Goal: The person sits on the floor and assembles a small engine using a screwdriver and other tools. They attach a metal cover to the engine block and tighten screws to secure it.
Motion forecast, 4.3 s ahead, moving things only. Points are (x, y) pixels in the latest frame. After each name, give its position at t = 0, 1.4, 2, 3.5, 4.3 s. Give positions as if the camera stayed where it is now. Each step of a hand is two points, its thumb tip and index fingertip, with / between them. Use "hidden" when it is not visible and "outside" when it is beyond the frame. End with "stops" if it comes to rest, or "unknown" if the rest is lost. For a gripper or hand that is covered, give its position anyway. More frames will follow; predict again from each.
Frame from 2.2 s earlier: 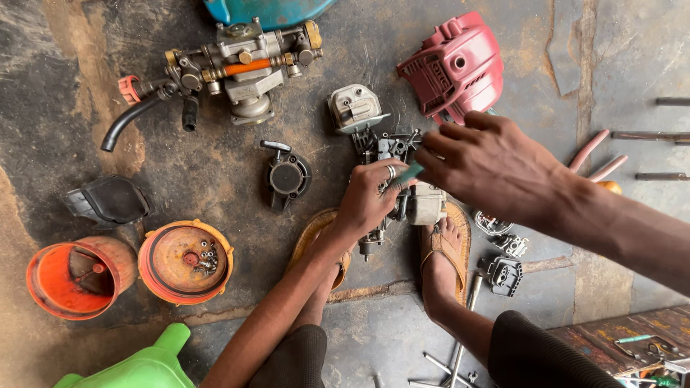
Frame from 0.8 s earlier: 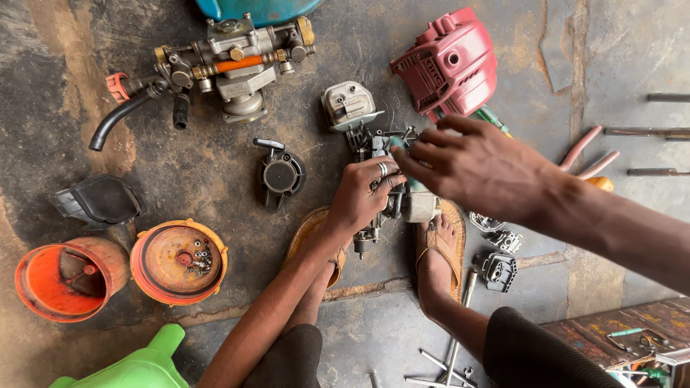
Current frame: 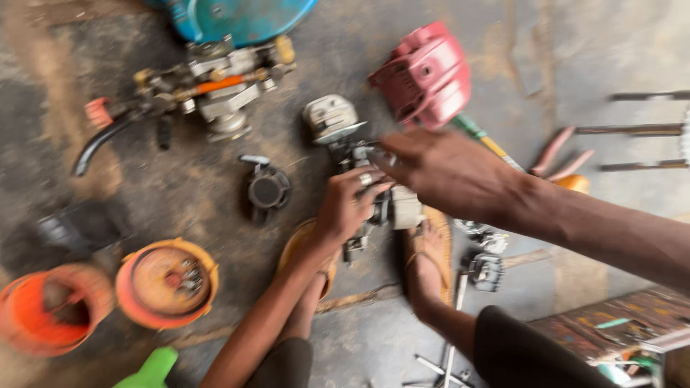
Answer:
teal T-handle screwdriver: (384, 161) (367, 150) (362, 169) (383, 176) (390, 193)
left hand: (379, 188)/(382, 177) (367, 185)/(371, 173) (368, 183)/(367, 176) (379, 192)/(379, 182) (381, 194)/(377, 184)
right hand: (400, 178)/(382, 162) (390, 173)/(413, 178) (388, 168)/(405, 163) (383, 161)/(390, 164) (408, 177)/(385, 175)

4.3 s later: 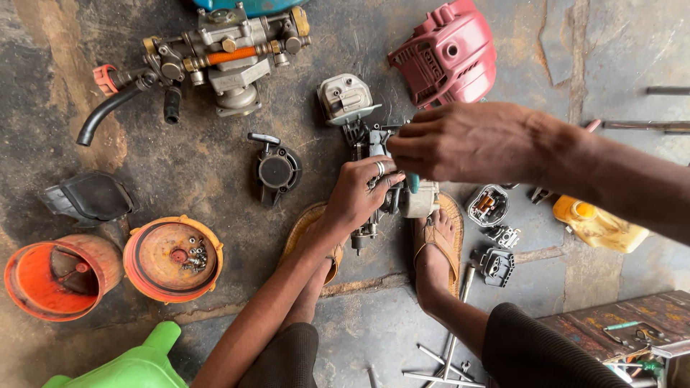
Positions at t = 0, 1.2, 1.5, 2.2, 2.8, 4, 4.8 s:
teal T-handle screwdriver: (411, 176) (406, 173) (399, 167) (393, 166) (433, 94) (433, 85) (445, 98)
left hand: (400, 177)/(397, 166) (399, 191)/(379, 134) (400, 190)/(378, 133) (402, 187)/(388, 150) (431, 123)/(430, 112) (431, 115)/(431, 106) (435, 123)/(430, 114)
right hand: (432, 160)/(408, 156) (415, 179)/(426, 149) (397, 183)/(422, 156) (401, 172)/(405, 158) (438, 109)/(444, 90) (440, 99)/(443, 76) (441, 92)/(467, 115)

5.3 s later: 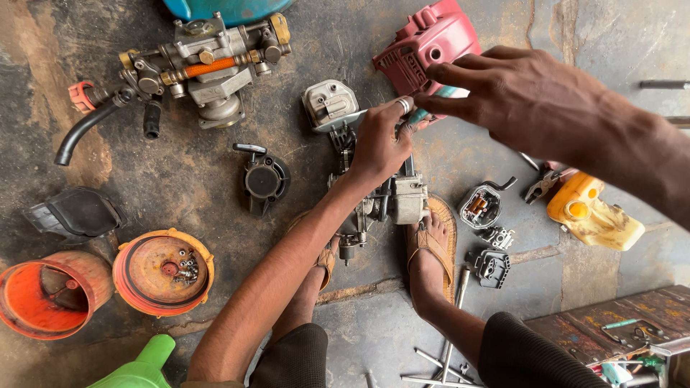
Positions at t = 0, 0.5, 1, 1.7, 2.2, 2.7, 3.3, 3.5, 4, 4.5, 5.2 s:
teal T-handle screwdriver: (433, 102) (435, 93) (430, 83) (435, 97) (445, 105) (436, 103) (437, 104) (434, 100) (423, 101) (425, 85) (404, 101)
right hand: (466, 113)/(411, 91) (430, 96)/(449, 120) (437, 98)/(462, 100) (456, 104)/(450, 89) (448, 97)/(457, 82) (452, 105)/(457, 85) (442, 107)/(467, 110) (434, 109)/(427, 82) (441, 90)/(443, 81) (408, 93)/(437, 121) (417, 117)/(432, 104)

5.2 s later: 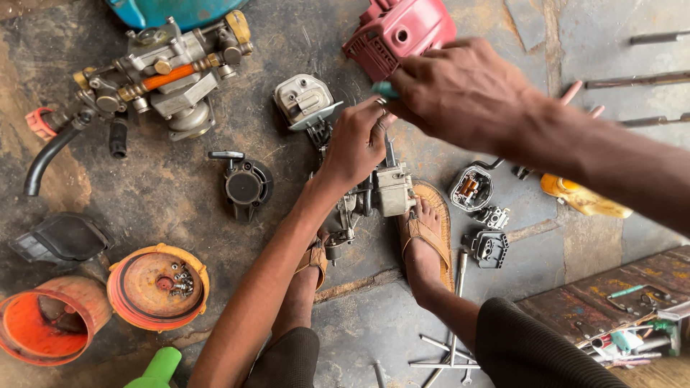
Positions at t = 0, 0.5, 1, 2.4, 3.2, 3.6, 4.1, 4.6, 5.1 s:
teal T-handle screwdriver: (386, 91) (386, 99) (377, 100) (386, 103) (385, 92) (408, 107) (387, 107) (391, 90) (388, 89)
left hand: (390, 115)/(404, 108) (389, 115)/(388, 110) (387, 114)/(388, 114) (398, 112)/(398, 111) (396, 117)/(398, 113) (402, 116)/(400, 113) (397, 118)/(399, 115) stops
right hand: (398, 109)/(414, 92) (418, 88)/(399, 68) (407, 106)/(417, 86) (426, 100)/(414, 74) (412, 229)/(413, 198) (412, 230)/(412, 200) (410, 228)/(418, 199) stops

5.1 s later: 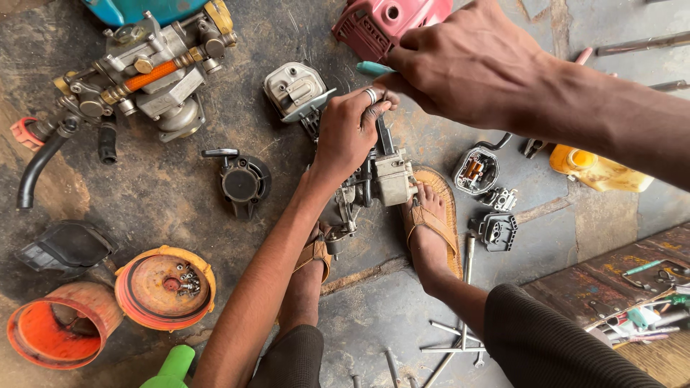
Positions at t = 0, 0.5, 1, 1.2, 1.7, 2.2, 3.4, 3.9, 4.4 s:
teal T-handle screwdriver: (377, 70) (383, 70) (403, 99) (387, 73) (406, 94) (393, 73) (386, 72) (387, 111) (386, 107)

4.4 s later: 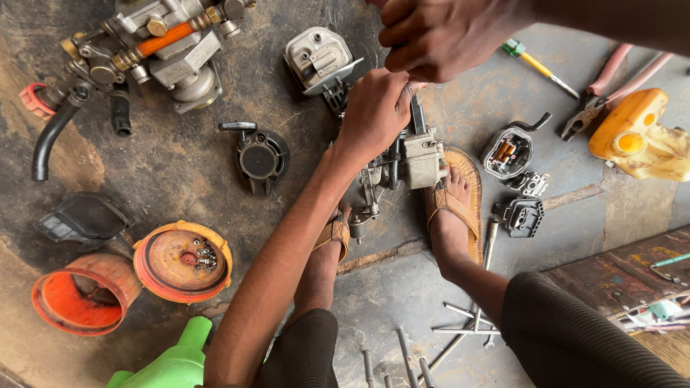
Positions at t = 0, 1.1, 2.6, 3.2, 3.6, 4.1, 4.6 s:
teal T-handle screwdriver: (410, 84) (437, 70) (430, 71) (417, 72) (411, 62) hidden hidden
left hand: (416, 82)/(413, 85) (417, 78)/(413, 78) (408, 77)/(410, 77) (401, 77)/(399, 87) (403, 77)/(403, 85) (405, 78)/(416, 71) (408, 77)/(413, 81)
right hand: (435, 193)/(444, 167) (438, 74)/(438, 53) (419, 51)/(437, 47) (432, 55)/(430, 49) (425, 43)/(434, 49) (430, 46)/(436, 53) (439, 38)/(444, 51)

